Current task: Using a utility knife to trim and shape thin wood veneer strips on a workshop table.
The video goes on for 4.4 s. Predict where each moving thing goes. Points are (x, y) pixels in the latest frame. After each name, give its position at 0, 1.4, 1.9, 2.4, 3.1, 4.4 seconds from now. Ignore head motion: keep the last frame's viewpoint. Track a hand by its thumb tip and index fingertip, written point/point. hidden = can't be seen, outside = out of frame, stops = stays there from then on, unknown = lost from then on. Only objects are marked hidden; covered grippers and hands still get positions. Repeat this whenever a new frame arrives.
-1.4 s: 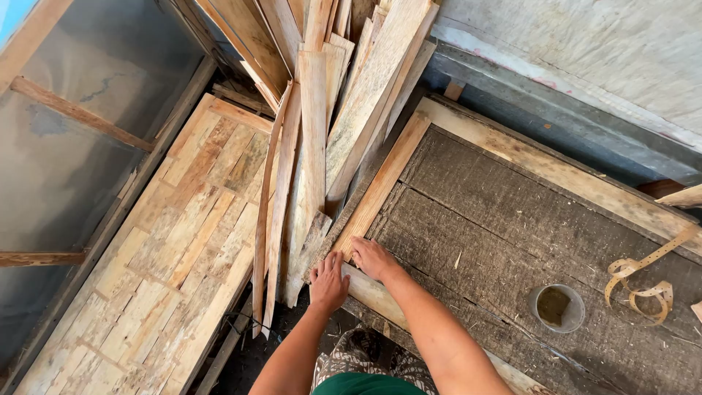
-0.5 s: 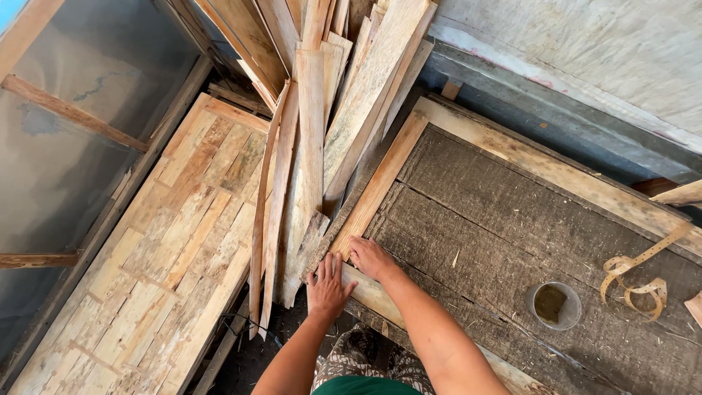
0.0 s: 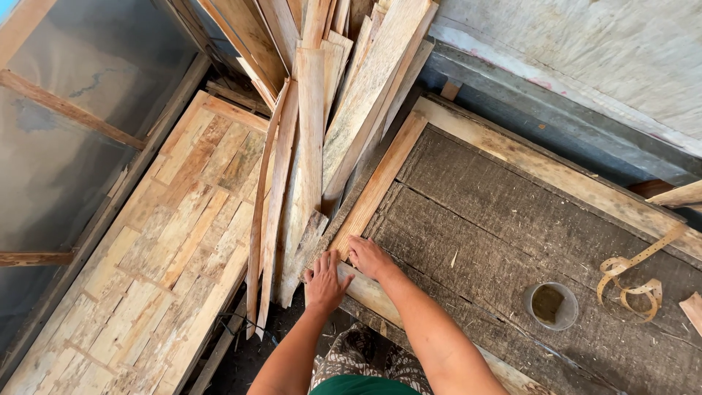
small piece of brown paper tape: hidden hidden hidden hidden (403, 224) (432, 128)
left hand: (355, 275)/(333, 249) (351, 277)/(333, 253) (356, 274)/(335, 249) (354, 275)/(336, 245) (383, 225)/(370, 207) (420, 164)/(410, 138)
right hand: (351, 250)/(350, 244) (351, 252)/(355, 249) (352, 252)/(353, 247) (353, 252)/(355, 248) (405, 219)/(408, 218) (431, 140)/(439, 125)

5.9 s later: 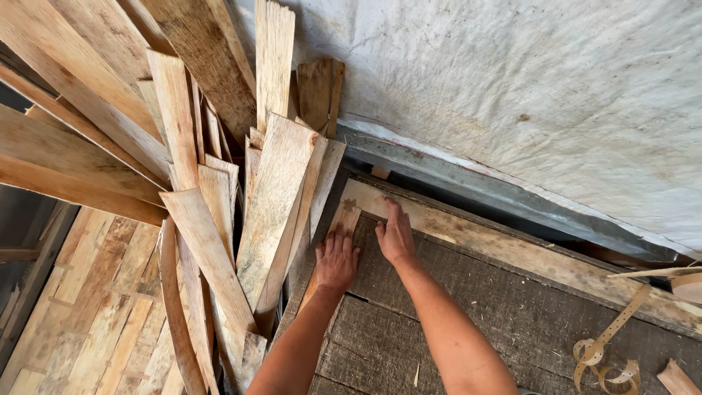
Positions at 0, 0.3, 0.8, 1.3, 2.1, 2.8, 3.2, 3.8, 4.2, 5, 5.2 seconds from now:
left hand: (357, 250)/(347, 230) (352, 253)/(348, 232) (351, 255)/(348, 232) (351, 254)/(349, 230) (355, 238)/(346, 205) (362, 236)/(351, 199) (360, 235)/(344, 199) (359, 234)/(349, 198) (361, 234)/(355, 200) (373, 225)/(356, 195) (375, 226)/(355, 196)

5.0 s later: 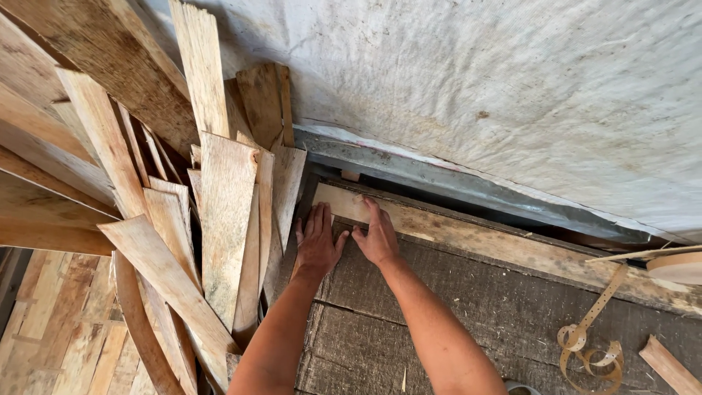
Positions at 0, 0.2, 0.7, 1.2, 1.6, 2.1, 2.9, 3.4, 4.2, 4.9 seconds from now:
small piece of brown paper tape: (359, 199) (359, 198) (362, 195) (383, 256) (406, 328) (386, 371) outside outside outside outside
left hand: (345, 232)/(326, 203) (348, 233)/(325, 204) (348, 237)/(325, 207) (359, 296)/(337, 264) (370, 384)/(349, 350) outside outside outside outside outside
right hand: (354, 227)/(367, 197) (355, 229)/(369, 197) (355, 235)/(374, 195) (374, 303)/(398, 260) (396, 375)/(420, 333) outside/(398, 373) outside outside outside outside

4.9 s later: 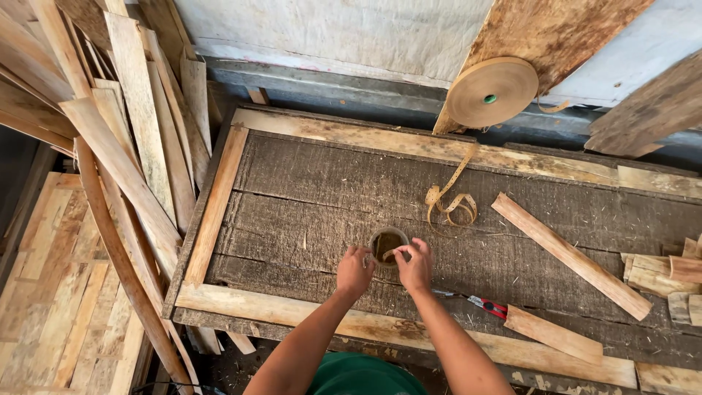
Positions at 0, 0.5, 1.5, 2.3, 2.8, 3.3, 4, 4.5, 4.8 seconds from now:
small piece of brown paper tape: (388, 253) (385, 245) (384, 244) (384, 245) (334, 220) (260, 173) (239, 135) (227, 129) (228, 131)
left hand: (373, 262)/(369, 252) (382, 259)/(384, 239) (385, 259)/(387, 238) (381, 261)/(374, 257) (308, 240)/(304, 232) (244, 195)/(241, 189) (236, 154)/(230, 142) (234, 154)/(222, 134) (235, 155)/(222, 131)
right hand: (395, 253)/(399, 252) (390, 246)/(391, 240) (389, 244)/(393, 242) (390, 244)/(393, 241) (342, 216)/(345, 213) (266, 168)/(269, 166) (244, 131)/(246, 130) (230, 122)/(233, 121) (231, 123)/(234, 122)

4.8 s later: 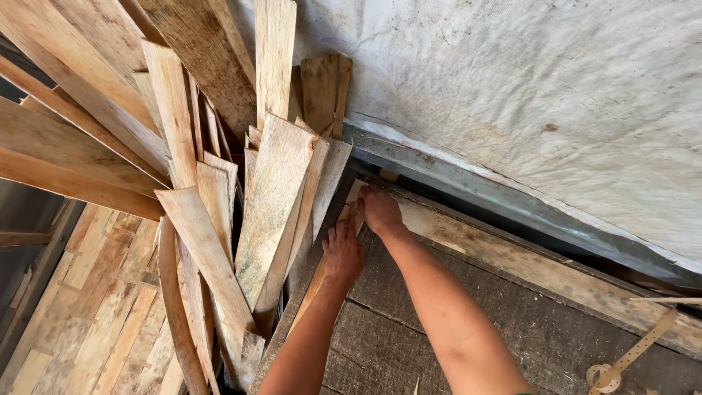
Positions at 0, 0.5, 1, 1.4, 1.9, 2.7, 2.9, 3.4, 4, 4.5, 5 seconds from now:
left hand: (359, 247)/(349, 213) (363, 247)/(349, 215) (364, 245)/(350, 217) (366, 247)/(349, 215) (363, 247)/(349, 217) (360, 249)/(351, 226) stops
right hand: (360, 201)/(363, 197) (360, 199)/(364, 197) (360, 200)/(366, 177) (378, 225)/(359, 202) (377, 223)/(358, 197) (377, 219)/(357, 194) (376, 213)/(363, 187) (382, 226)/(352, 210) (376, 217)/(360, 191) (375, 219)/(353, 196) (376, 223)/(353, 199)

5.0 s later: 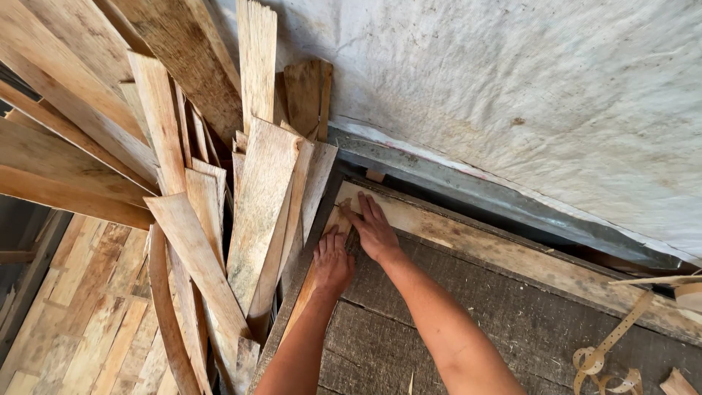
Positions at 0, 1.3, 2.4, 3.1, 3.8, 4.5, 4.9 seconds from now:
left hand: (349, 256)/(344, 234) outside/(456, 380) outside outside outside outside outside
right hand: (366, 227)/(343, 205) outside outside outside outside outside outside

